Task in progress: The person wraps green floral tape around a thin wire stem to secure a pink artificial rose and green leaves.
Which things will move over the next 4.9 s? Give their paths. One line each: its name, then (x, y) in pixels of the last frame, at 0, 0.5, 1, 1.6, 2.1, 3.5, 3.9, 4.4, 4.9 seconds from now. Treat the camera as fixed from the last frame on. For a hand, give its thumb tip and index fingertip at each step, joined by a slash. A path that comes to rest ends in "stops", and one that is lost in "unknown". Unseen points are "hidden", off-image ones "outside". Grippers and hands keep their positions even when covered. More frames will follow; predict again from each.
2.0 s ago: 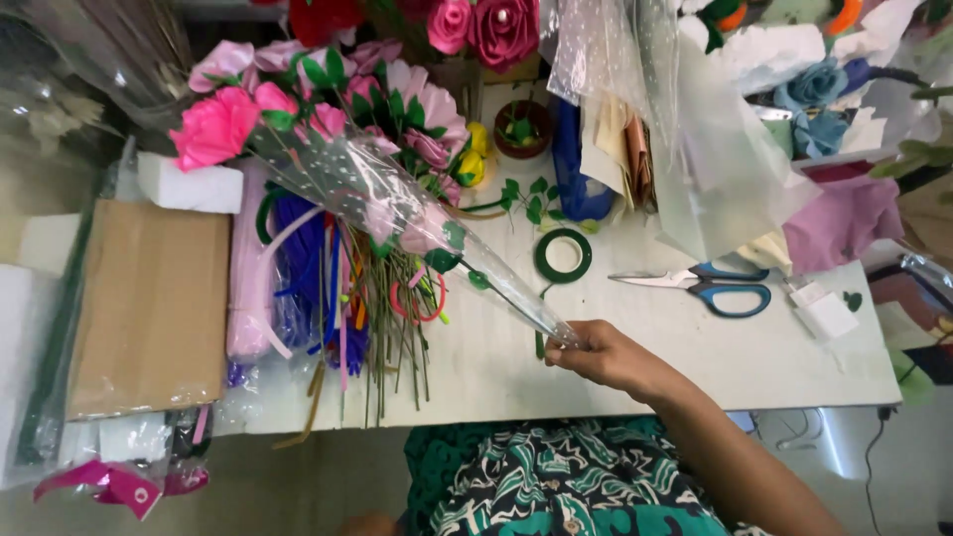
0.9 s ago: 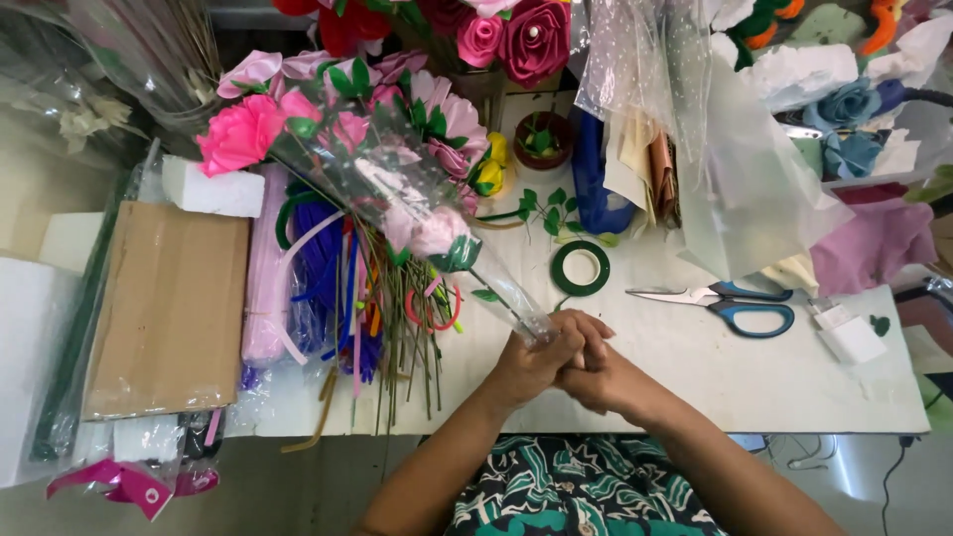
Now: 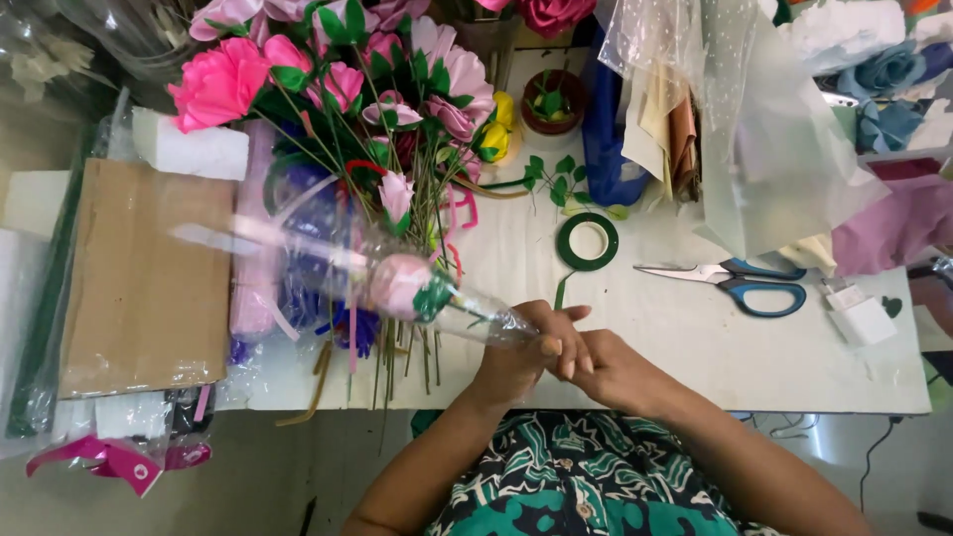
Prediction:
pink artificial rose on wire stem: (450, 305) (449, 286) (424, 326) (389, 293) (387, 304) (452, 320) (469, 306) (485, 337) (485, 314)
clear dotted cellophane sheet: (357, 268) (366, 246) (326, 316) (306, 267) (306, 281) (358, 295) (382, 263) (403, 297) (405, 244)
left hand: (553, 341)/(557, 357) (551, 336)/(540, 335) (574, 346)/(541, 337) (486, 282)/(487, 275) (494, 294)/(488, 288) (545, 330)/(537, 331) (470, 311)/(478, 271) (383, 276)/(406, 263) (550, 396)/(595, 314)
right hand: (550, 362)/(584, 384) (552, 356)/(582, 373) (561, 347)/(576, 355) (590, 335)/(567, 291) (546, 371)/(543, 357) (555, 357)/(579, 381) (576, 382)/(584, 402) (595, 398)/(607, 415) (579, 411)/(599, 422)

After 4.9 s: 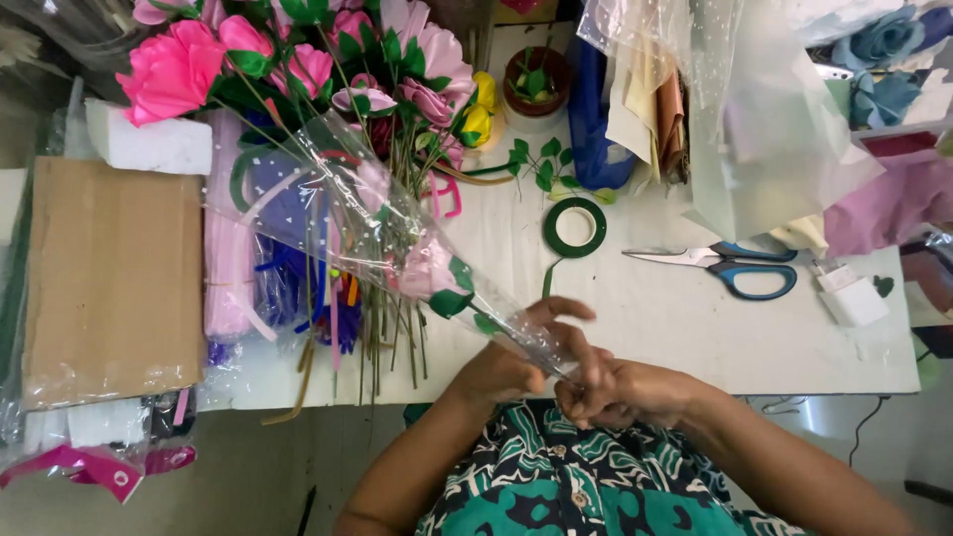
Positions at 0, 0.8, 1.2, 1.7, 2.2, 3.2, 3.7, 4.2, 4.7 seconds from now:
pink artificial rose on wire stem: (472, 308) (441, 297) (423, 279) (444, 312) (443, 309) (445, 320) (443, 304) (451, 310) (472, 312)
clear dotted cellophane sheet: (387, 238) (338, 257) (335, 233) (310, 255) (313, 285) (309, 280) (330, 268) (358, 267) (370, 276)
left hand: (538, 392)/(584, 306) (525, 291)/(521, 294) (487, 280)/(502, 286) (529, 331)/(517, 321) (529, 315)/(505, 307) (538, 345)/(506, 336) (514, 323)/(493, 311) (518, 324)/(498, 306) (485, 334)/(472, 281)
right hand: (570, 404)/(589, 416) (560, 348)/(566, 335) (578, 323)/(550, 334) (543, 376)/(563, 388) (561, 346)/(557, 333) (548, 368)/(557, 367) (535, 357)/(544, 351) (542, 371)/(543, 373) (552, 378)/(560, 399)

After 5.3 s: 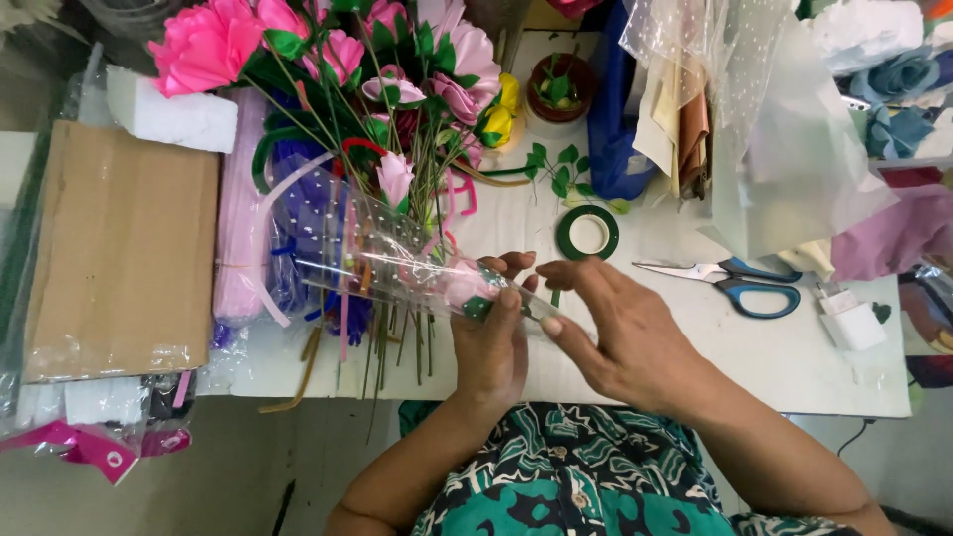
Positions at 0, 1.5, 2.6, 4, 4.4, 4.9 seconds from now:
pink artificial rose on wire stem: (497, 301) (521, 289) (413, 274) (373, 284) (394, 290) (396, 301)
clear dotted cellophane sheet: (395, 253) (421, 257) (314, 237) (266, 245) (277, 252) (300, 250)
left hand: (517, 288)/(500, 268) (473, 330)/(501, 228) (340, 259)/(354, 232) (287, 281)/(303, 225) (317, 288)/(317, 216) (344, 296)/(341, 224)
right hand: (547, 326)/(540, 278) (533, 261)/(517, 169) (661, 309)/(651, 261) (646, 353)/(645, 350) (634, 368)/(634, 383) (609, 398)/(620, 413)

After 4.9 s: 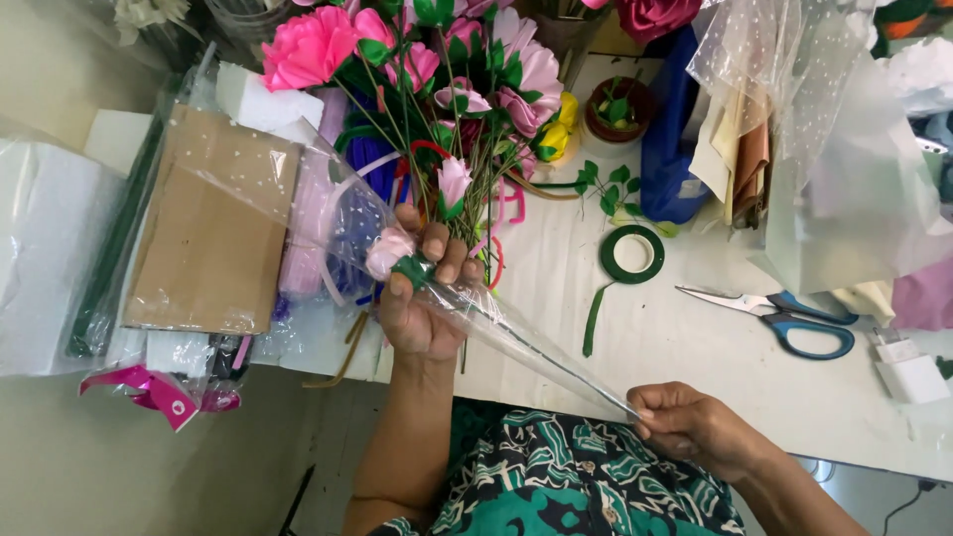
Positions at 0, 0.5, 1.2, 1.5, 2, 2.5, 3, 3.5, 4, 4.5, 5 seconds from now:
pink artificial rose on wire stem: (444, 295) (440, 286) (448, 273) (540, 308) (586, 319) (598, 355) (614, 350) (625, 375) (629, 384) (625, 389) (597, 384)
clear dotted cellophane sheet: (365, 238) (359, 236) (372, 222) (460, 272) (530, 294) (557, 318) (580, 304) (609, 308) (628, 309) (602, 313) (587, 315)
left hand: (403, 282)/(406, 217) (413, 280)/(407, 226) (410, 246)/(412, 208) (528, 305)/(512, 245) (581, 382)/(587, 359) (579, 360)/(587, 338) (592, 371)/(605, 349) (595, 400)/(613, 388) (583, 396)/(612, 381) (600, 417)/(614, 388) (575, 396)/(584, 372)
right hand: (638, 418)/(649, 433) (643, 418)/(653, 432) (675, 360)/(627, 346) (675, 363)/(664, 381) (707, 355)/(713, 363) (682, 349)/(682, 337) (674, 297)/(678, 296) (686, 298)/(692, 296) (732, 306)/(725, 298) (679, 421)/(678, 402) (679, 419)/(681, 417)

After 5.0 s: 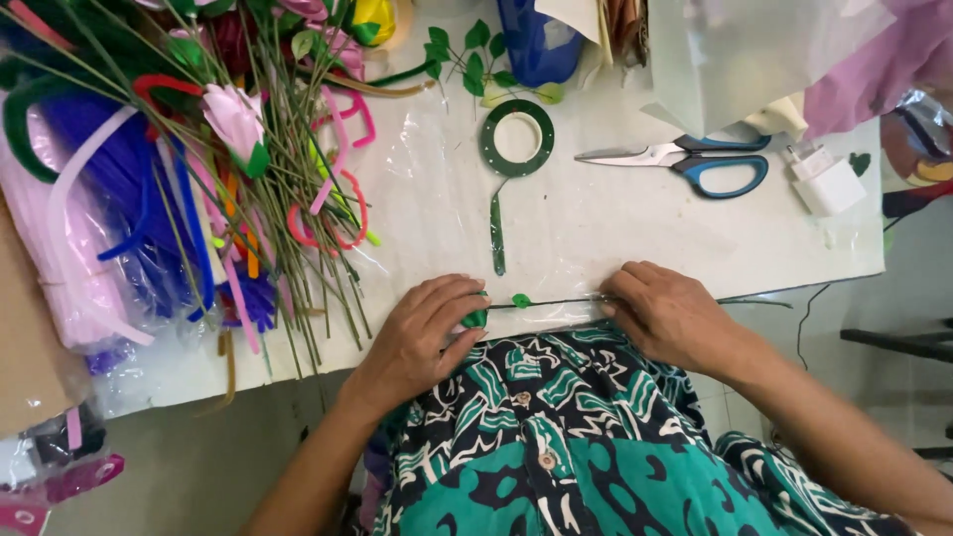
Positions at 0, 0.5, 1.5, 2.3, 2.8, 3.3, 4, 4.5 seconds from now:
pink artificial rose on wire stem: (514, 304) (517, 309) (513, 307) (509, 311) (510, 319) (503, 339) (508, 331) (497, 328)
clear dotted cellophane sheet: (484, 231) (496, 228) (511, 225) (518, 225) (523, 227) (527, 223) (513, 191) (516, 189)
green floral tape roll: (517, 137) (517, 137) (517, 137) (517, 137) (517, 137) (517, 137) (493, 102) (491, 99)
left hand: (489, 330)/(492, 301) (486, 341)/(488, 310) (468, 329)/(481, 322) (471, 334)/(479, 327) (479, 344)/(485, 331) (534, 280)/(542, 228) (503, 217)/(521, 143) (530, 233)/(562, 178)
right hand: (606, 310)/(608, 304) (626, 308)/(629, 297) (655, 306)/(647, 296) (662, 302)/(633, 298) (661, 310)/(664, 313) (657, 321)/(657, 317) (649, 310)/(647, 301) (636, 301)/(646, 300)

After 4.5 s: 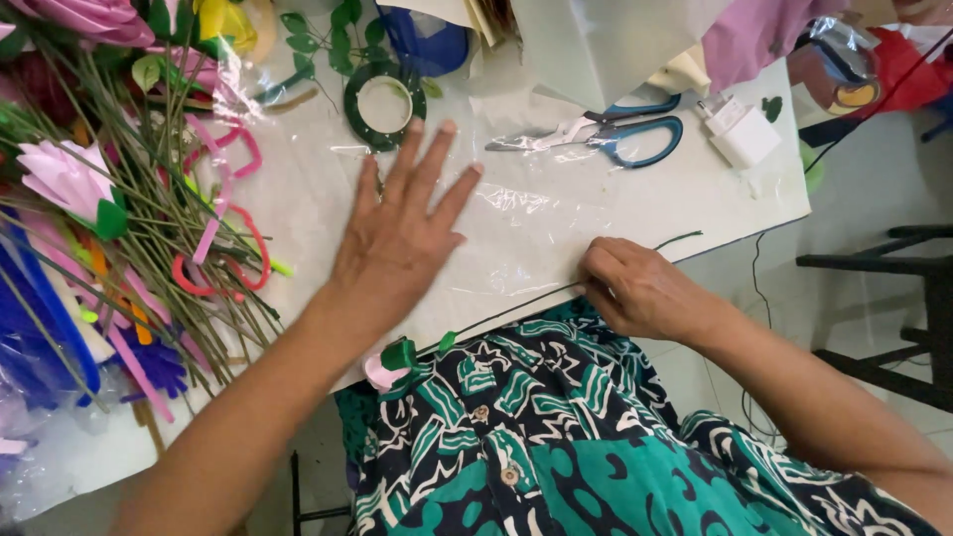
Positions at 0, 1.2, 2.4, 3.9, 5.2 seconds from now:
left hand: (455, 238)/(475, 176) (556, 290)/(553, 286) (566, 301)/(569, 290) (568, 300)/(568, 295) (567, 295)/(572, 283)
right hand: (580, 288)/(589, 285) (591, 279)/(581, 270) (583, 293)/(589, 289) (581, 303)/(583, 286) (588, 301)/(581, 263)

